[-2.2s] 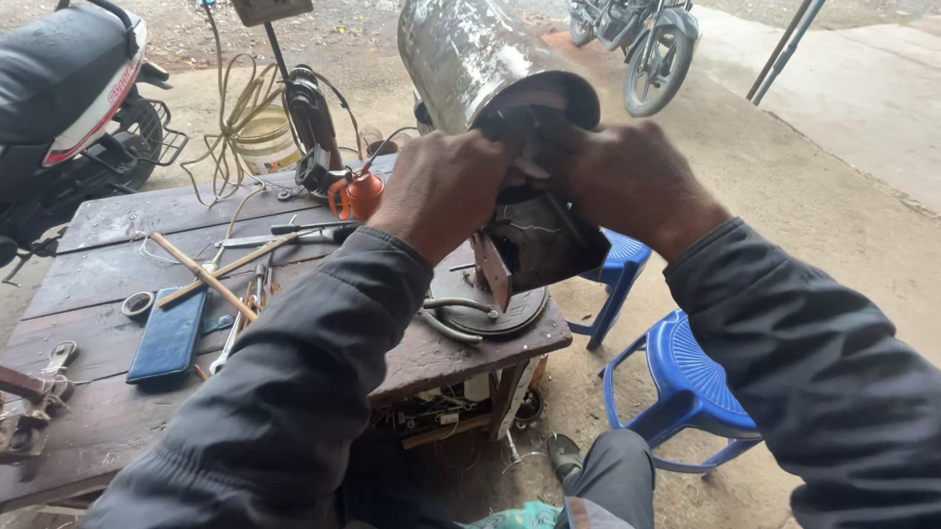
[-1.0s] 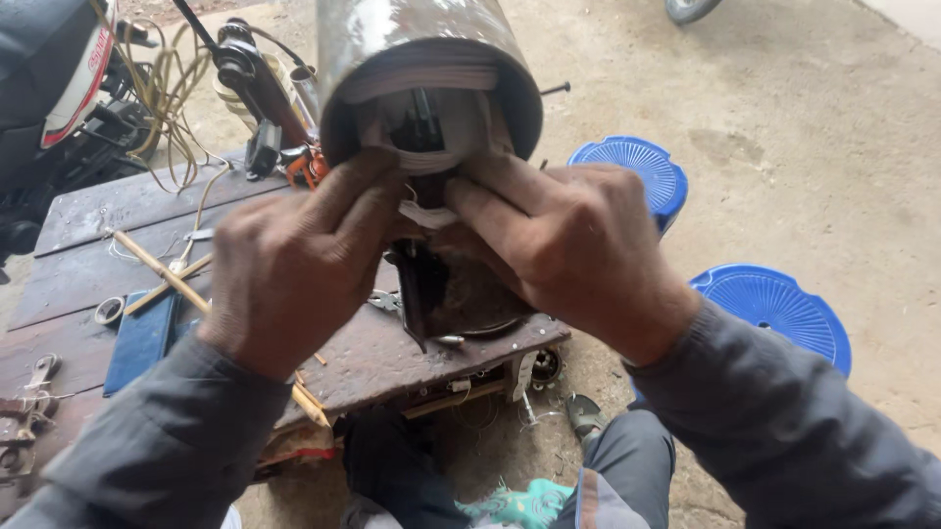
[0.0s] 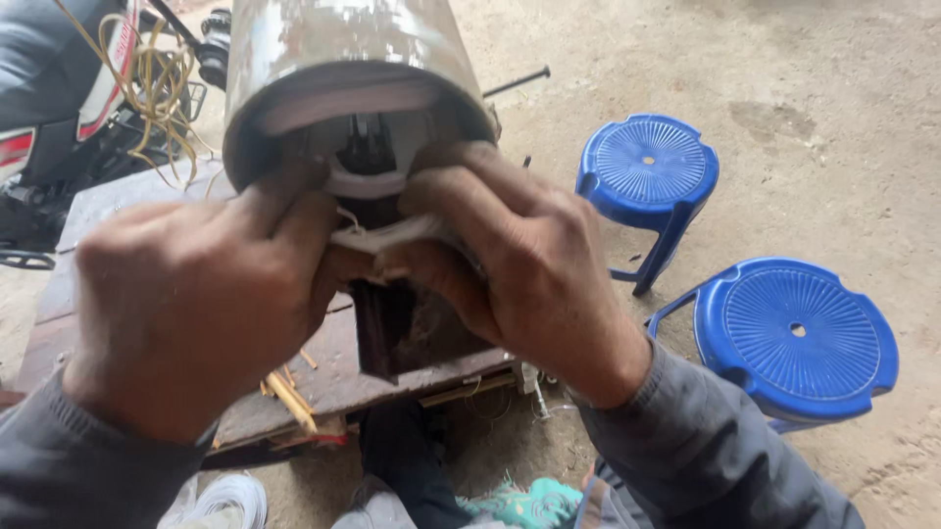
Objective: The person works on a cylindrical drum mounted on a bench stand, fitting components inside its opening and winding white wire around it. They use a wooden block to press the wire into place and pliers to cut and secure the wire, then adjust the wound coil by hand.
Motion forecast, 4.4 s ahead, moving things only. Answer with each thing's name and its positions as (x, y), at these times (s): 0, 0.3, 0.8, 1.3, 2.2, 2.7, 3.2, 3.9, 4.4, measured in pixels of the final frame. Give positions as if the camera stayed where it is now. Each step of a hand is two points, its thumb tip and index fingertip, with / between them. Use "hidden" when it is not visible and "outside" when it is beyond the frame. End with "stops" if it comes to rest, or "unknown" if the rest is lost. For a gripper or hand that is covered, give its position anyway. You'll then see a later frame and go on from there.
cylindrical metal drum (motor housing): (353, 71) (353, 71) (353, 71) (353, 71) (329, 24) outside (459, 75) (364, 113) (355, 42)
rusty swivelling bench stand: (412, 331) (412, 331) (412, 331) (412, 331) (405, 311) (404, 301) (389, 307) (390, 337) (422, 302)
pliers: (426, 332) (426, 332) (426, 332) (426, 332) (426, 332) (426, 332) (426, 332) (426, 361) (667, 371)
white wire coil: (370, 220) (362, 203) (364, 176) (363, 184) (359, 182) hidden hidden (339, 190) (339, 190)
left hand: (333, 231)/(305, 203) (349, 223)/(328, 157) (344, 185)/(342, 137) (361, 189)/(343, 165) (392, 241)/(346, 176) (447, 156)/outside (449, 120)/(361, 20) (342, 199)/(207, 61) (413, 186)/(342, 59)
right hand: (377, 253)/(404, 190) (363, 250)/(389, 190) (376, 173)/(393, 144) (389, 174)/(412, 160) (421, 168)/(420, 137) (448, 144)/(487, 104) (383, 420)/(396, 431) (445, 381)/(460, 372) (614, 434)/(623, 408)

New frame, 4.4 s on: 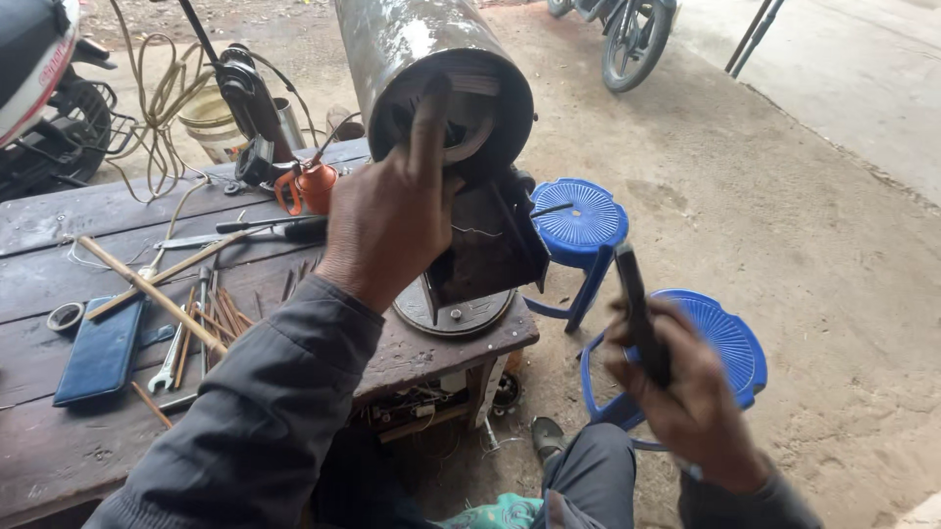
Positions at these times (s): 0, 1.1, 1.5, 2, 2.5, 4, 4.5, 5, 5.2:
cylindrical metal drum (motor housing): (434, 73) (474, 115) (488, 129) (486, 118) (472, 146) (440, 167) (419, 168) (393, 170) (393, 170)
pliers: (640, 312) (542, 135) (540, 130) (627, 274) (445, 337) hidden (544, 266) (452, 326) (469, 313)
folded white insulation sheet: hidden hidden hidden (472, 209) (366, 288) (346, 321) stops
folded white insulation sheet with tan stripe: hidden hidden hidden hidden hidden hidden (431, 193) (378, 278) (398, 269)
right hand: (607, 363)/(610, 346) (598, 175)/(607, 178) (592, 165)/(605, 182) (678, 351)/(703, 340) (447, 368)/(472, 365) unknown

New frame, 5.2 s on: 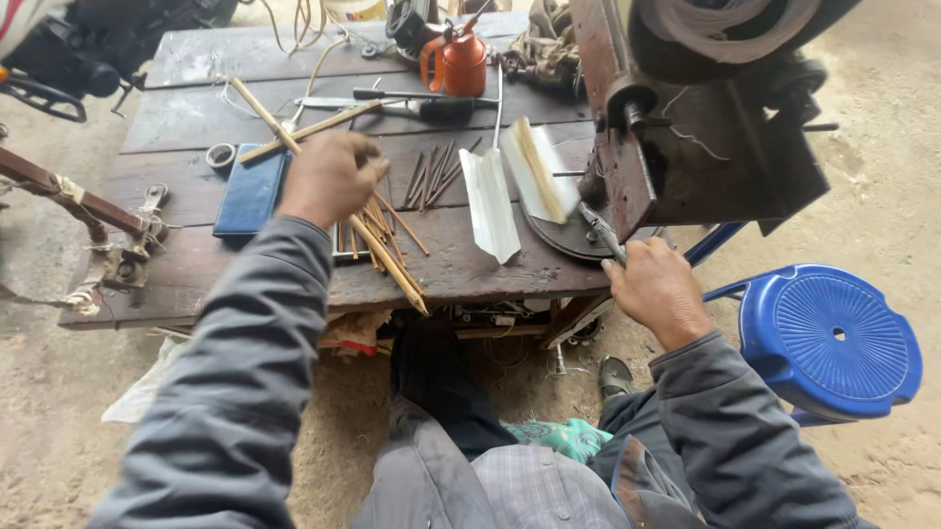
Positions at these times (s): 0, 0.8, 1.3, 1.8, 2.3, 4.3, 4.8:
cylindrical metal drum (motor housing): (720, 37) (720, 37) (720, 37) outside outside (709, 52) (720, 32)
folded white insulation sheet with tan stripe: (538, 170) (494, 174) stops
thin dark wooden stick: hidden hidden (894, 71) outside outside hidden hidden
left hand: (403, 149)/(395, 139) (466, 177)/(468, 169) (676, 48)/(669, 11) (693, 43)/outside (659, 48)/outside (675, 49)/(658, 28) unknown
right hand: (603, 264)/(629, 259) (569, 286)/(572, 235) (905, 152)/outside (859, 38)/(857, 18) (850, 61)/(844, 48) unknown

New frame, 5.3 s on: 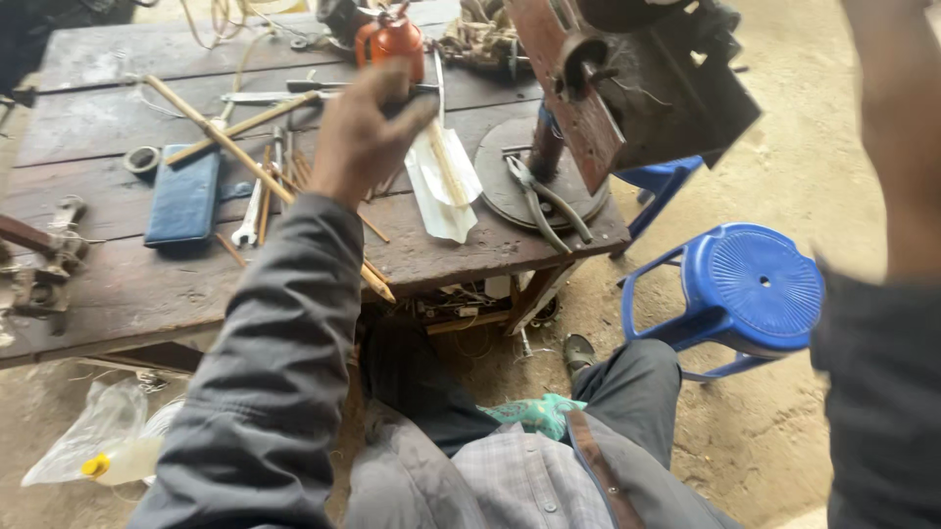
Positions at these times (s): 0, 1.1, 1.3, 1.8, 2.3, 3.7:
cylindrical metal drum (motor housing): (632, 12) (632, 12) (632, 12) (632, 12) (632, 12) outside
rusty swivelling bench stand: (640, 96) (640, 96) (640, 96) (640, 96) (640, 96) (700, 95)
thin dark wooden stick: hidden (346, 156) (346, 155) (456, 129) outside hidden
left hand: (444, 104)/(422, 57) (363, 178)/(351, 177) (361, 174)/(341, 173) (450, 163)/(459, 168) outside outside
right hand: (786, 92)/(830, 66) (589, 348)/(594, 336) (583, 356)/(590, 341) (542, 261)/(544, 218) (727, 77)/(742, 80) outside

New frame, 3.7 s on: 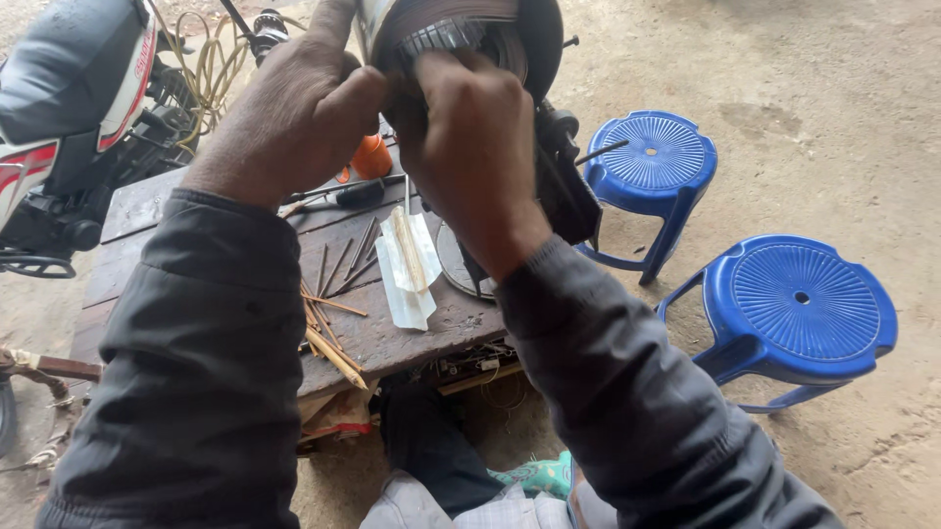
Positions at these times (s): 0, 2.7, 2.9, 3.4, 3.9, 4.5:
cylindrical metal drum (motor housing): (463, 29) outside (447, 60) (433, 131) (427, 120) (423, 3)
rusty swivelling bench stand: (556, 191) (468, 198) (452, 236) (456, 217) stops
white wire coil: (507, 51) (507, 51) (507, 51) (507, 51) (419, 117) (450, 120)
left hand: (369, 80)/outside (420, 39)/outside (373, 64)/(388, 21) (337, 138)/(324, 106) (359, 129)/(342, 112) (404, 129)/(408, 99)
right hand: (400, 87)/(420, 92) (369, 21)/outside (460, 150)/(472, 140) (598, 183)/(601, 184) (498, 148)/(485, 125) (479, 129)/(471, 109)

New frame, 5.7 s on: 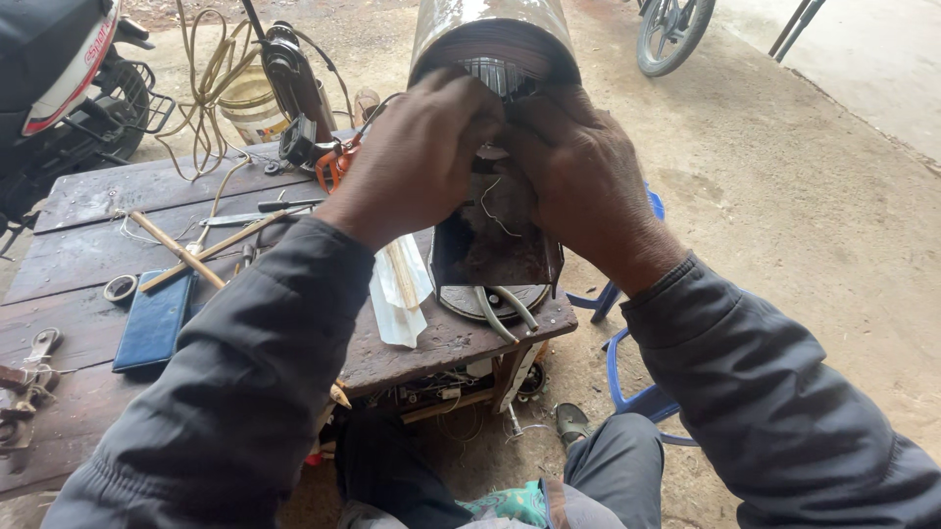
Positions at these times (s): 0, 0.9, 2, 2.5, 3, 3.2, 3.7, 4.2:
white wire coil: (493, 147) (483, 137) (500, 137) (511, 143) (487, 127) (485, 127) (471, 132) (479, 145)
short white wire tie: hidden hidden (482, 108) (502, 110) (469, 149) (463, 164) (461, 207) (457, 240)
left hand: (484, 123)/(482, 111) (476, 109)/(467, 107) (475, 117)/(474, 123) (473, 132)/(462, 130) (458, 141)/(468, 157) (451, 170)/(459, 178) (477, 226)/(456, 197) (483, 159)/(468, 121)
right hand: (508, 167)/(500, 136) (489, 164)/(500, 134) (502, 157)/(503, 122) (496, 156)/(501, 125) (506, 163)/(503, 130) (503, 169)/(502, 124) (487, 170)/(496, 145) (513, 152)/(519, 150)

